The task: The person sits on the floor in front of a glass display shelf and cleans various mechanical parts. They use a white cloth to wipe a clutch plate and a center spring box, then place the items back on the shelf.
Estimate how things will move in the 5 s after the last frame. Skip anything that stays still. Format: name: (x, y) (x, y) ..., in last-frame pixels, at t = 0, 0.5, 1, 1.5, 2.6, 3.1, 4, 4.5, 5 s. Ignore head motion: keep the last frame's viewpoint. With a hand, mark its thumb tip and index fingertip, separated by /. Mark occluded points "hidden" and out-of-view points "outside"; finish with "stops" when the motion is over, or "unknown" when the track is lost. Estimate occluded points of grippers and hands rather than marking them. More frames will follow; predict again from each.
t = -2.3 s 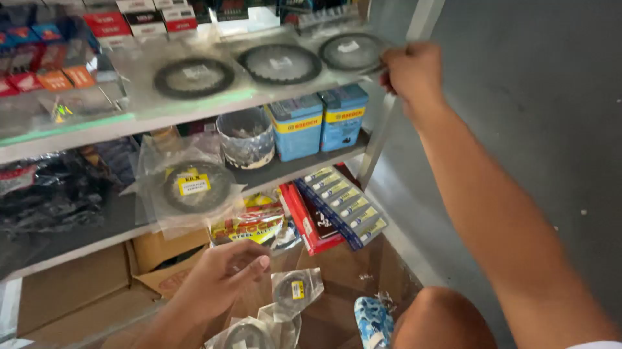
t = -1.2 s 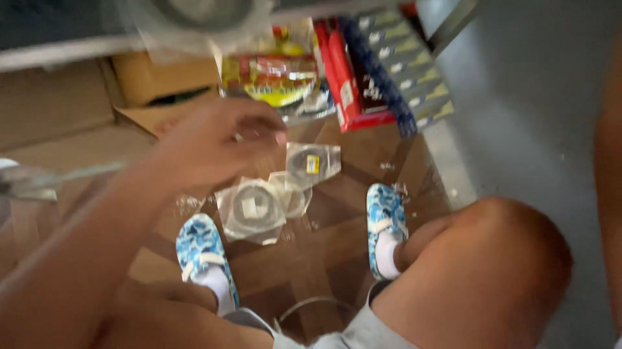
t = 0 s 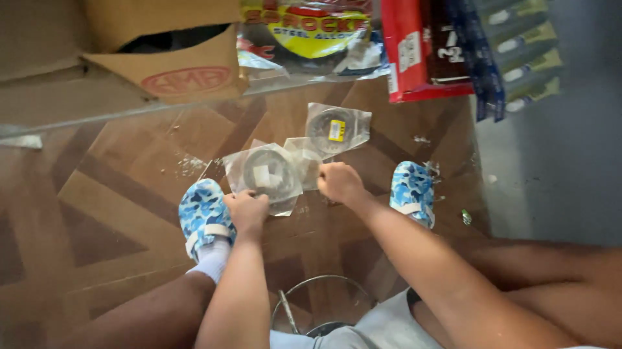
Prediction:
bagged KRX clutch plates with yellow labels: (266, 174) (287, 170) (293, 159) (262, 163) (266, 166) (285, 169) (272, 172) stops
bagged clutch plate with yellow label: hidden hidden (309, 209) (306, 207) (308, 151) (288, 166) hidden hidden hidden
bagged clutch plate with yellow label: (333, 130) (333, 130) (333, 130) (333, 130) (333, 130) (333, 130) (333, 130) (353, 176) (346, 190)
left hand: (262, 197)/(256, 194) (281, 159)/(279, 151) (272, 155)/(269, 152) (245, 154)/(244, 154) (257, 157)/(257, 155) (252, 132)/(274, 158) (262, 168)/(253, 161) (261, 170)/(254, 163) (265, 173)/(257, 164)
right hand: (323, 179)/(324, 180) (303, 166)/(297, 155) (303, 157)/(301, 154) (312, 208)/(332, 188) (316, 128)/(326, 135) (303, 147)/(311, 147) (340, 165)/(338, 146) (349, 179)/(379, 151) (347, 174)/(351, 171)

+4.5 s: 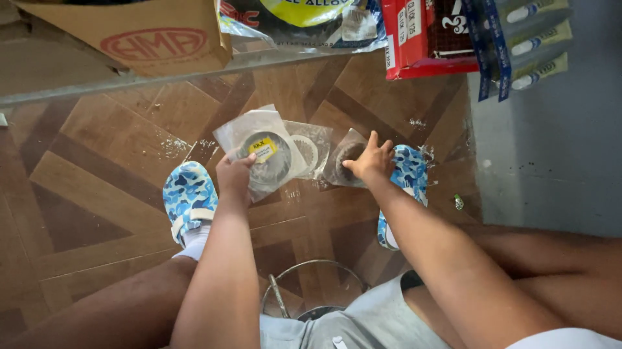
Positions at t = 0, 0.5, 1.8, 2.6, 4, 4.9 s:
bagged KRX clutch plates with yellow labels: (263, 156) (264, 156) (263, 148) (257, 162) (233, 158) (267, 200)
bagged clutch plate with yellow label: (348, 159) (340, 175) (260, 146) hidden hidden hidden
bagged silver clutch plate with white label: (303, 152) (303, 152) (303, 152) (303, 152) (293, 171) (306, 208)
left hand: (251, 153)/(243, 146) (256, 157)/(247, 147) (234, 139)/(247, 138) (256, 163)/(243, 151) (231, 157)/(213, 154) (253, 204)/(267, 198)
right hand: (344, 163)/(375, 133) (342, 158)/(346, 155) (283, 151)/(294, 129) (266, 158)/(270, 126) (309, 171)/(319, 156) (300, 178)/(294, 170)

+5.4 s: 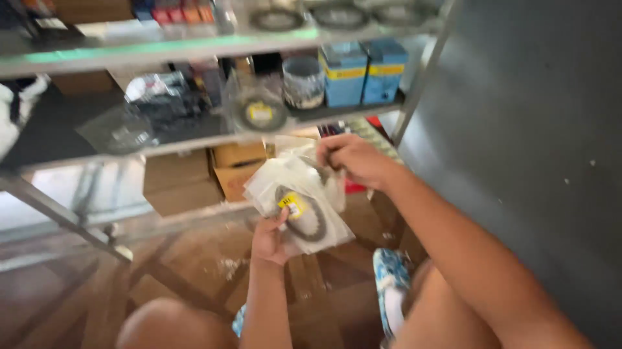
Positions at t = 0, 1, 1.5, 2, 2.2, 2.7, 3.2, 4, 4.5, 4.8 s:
bagged KRX clutch plates with yellow labels: (299, 209) (275, 194) (289, 184) (276, 181) (275, 183) (271, 183) (271, 184) (271, 186) (267, 189) (268, 190)
small orange spark plug box: (205, 12) (205, 12) (205, 12) outside outside outside (145, 5) (175, 18) stops
left hand: (285, 206)/(292, 198) (262, 196)/(258, 190) (277, 183)/(274, 174) (264, 184)/(262, 172) (263, 186)/(260, 171) (260, 184)/(256, 175) (260, 186)/(255, 176) (261, 187)/(258, 176) (257, 191)/(254, 175) (258, 191)/(253, 177)
right hand: (333, 167)/(317, 166) (321, 160)/(316, 147) (196, 37)/(207, 23) (195, 15)/(206, 2) (181, 21)/(187, 16) outside/(189, 25) (155, 6)/(183, 34) (193, 48)/(168, 8) (190, 32)/(151, 23) (186, 30)/(153, 20)

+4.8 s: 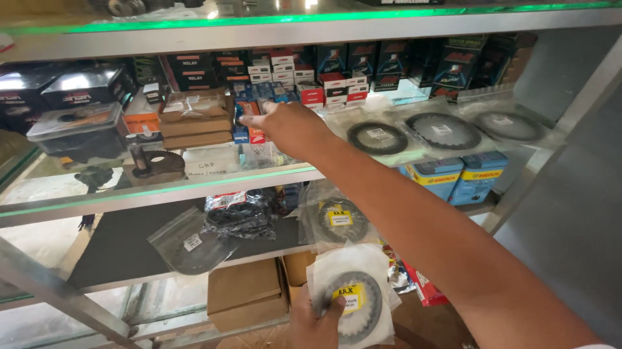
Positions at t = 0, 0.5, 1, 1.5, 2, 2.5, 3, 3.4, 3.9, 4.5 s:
bagged KRX clutch plates with yellow labels: (350, 304) (345, 305) (350, 308) (354, 304) (377, 315) (384, 314) (375, 320) (345, 319) (319, 312) (325, 308)
bagged silver clutch plate with white label: hidden hidden hidden hidden hidden hidden hidden (407, 269) (402, 278) (419, 286)
left hand: (338, 305)/(331, 285) (333, 309)/(327, 296) (338, 311)/(329, 303) (336, 310)/(326, 300) (368, 319)/(363, 310) (359, 311)/(360, 301) (360, 318)/(347, 299) (330, 317)/(319, 292) (301, 310)/(283, 290) (310, 311)/(312, 285)
right hand: (275, 128)/(242, 119) (366, 185)/(360, 146) (381, 161)/(370, 138) (396, 212)/(397, 194) (403, 313)/(405, 281) (436, 264)/(434, 244) (421, 278)/(410, 274) (421, 281)/(414, 274) (445, 267)/(438, 265) (435, 279)/(420, 246)

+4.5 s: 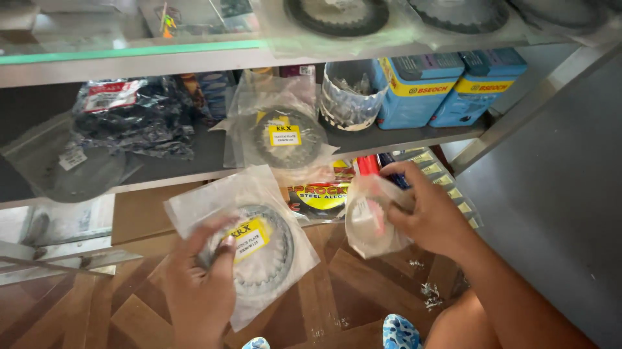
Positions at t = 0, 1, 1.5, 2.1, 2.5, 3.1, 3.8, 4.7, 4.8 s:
bagged KRX clutch plates with yellow labels: (249, 247) (252, 240) (209, 234) (260, 237) (272, 242) (254, 244) (270, 234) (277, 240) (283, 233)
bagged silver clutch plate with white label: (374, 219) (35, 33) stops
bagged clutch plate with yellow label: (284, 136) (284, 136) (284, 136) (287, 136) (278, 138) (275, 125) (270, 232) (334, 182) (289, 219)
left hand: (228, 251)/(234, 220) (231, 241)/(233, 217) (186, 236)/(186, 220) (240, 234)/(247, 218) (250, 238)/(258, 219) (226, 244)/(237, 221) (241, 238)/(243, 228) (244, 233)/(261, 230) (261, 236)/(258, 236)
right hand: (392, 215)/(384, 175) (42, 163)/outside (298, 179)/(282, 136) (325, 166)/(307, 147) (280, 168)/(297, 147) (313, 131)/(305, 118) (342, 245)/(332, 209) (386, 183)/(384, 180) (337, 219)/(345, 218)

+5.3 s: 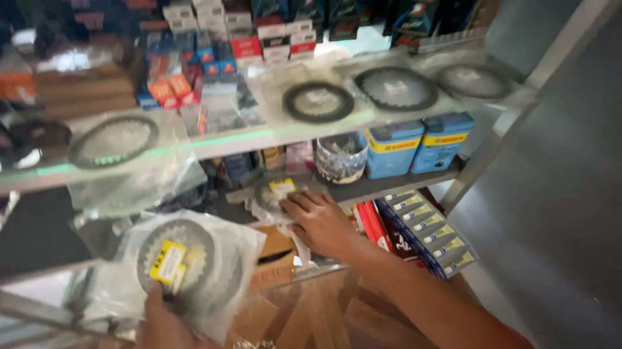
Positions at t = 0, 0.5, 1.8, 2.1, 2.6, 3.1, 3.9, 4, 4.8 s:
bagged KRX clutch plates with yellow labels: (180, 267) (207, 262) (243, 270) (245, 268) (262, 273) (273, 270) (273, 268) (274, 268) (268, 268)
bagged silver clutch plate with white label: (115, 142) (115, 142) (115, 142) (169, 146) (367, 22) (310, 96) (380, 68) (366, 83) (298, 83)
left hand: (151, 286)/(174, 297) (186, 274)/(174, 272) (226, 281)/(225, 271) (231, 281)/(226, 266) (248, 283)/(246, 272) (259, 281)/(253, 269) (258, 278)/(253, 267) (259, 279)/(256, 270) (254, 276)/(252, 269)
right hand: (292, 228)/(283, 203) (308, 206)/(299, 191) (148, 214)/(53, 154) (199, 163)/(171, 146) outside (342, 133)/(310, 105) (396, 13)/outside (391, 20)/outside (271, 97)/(281, 45)

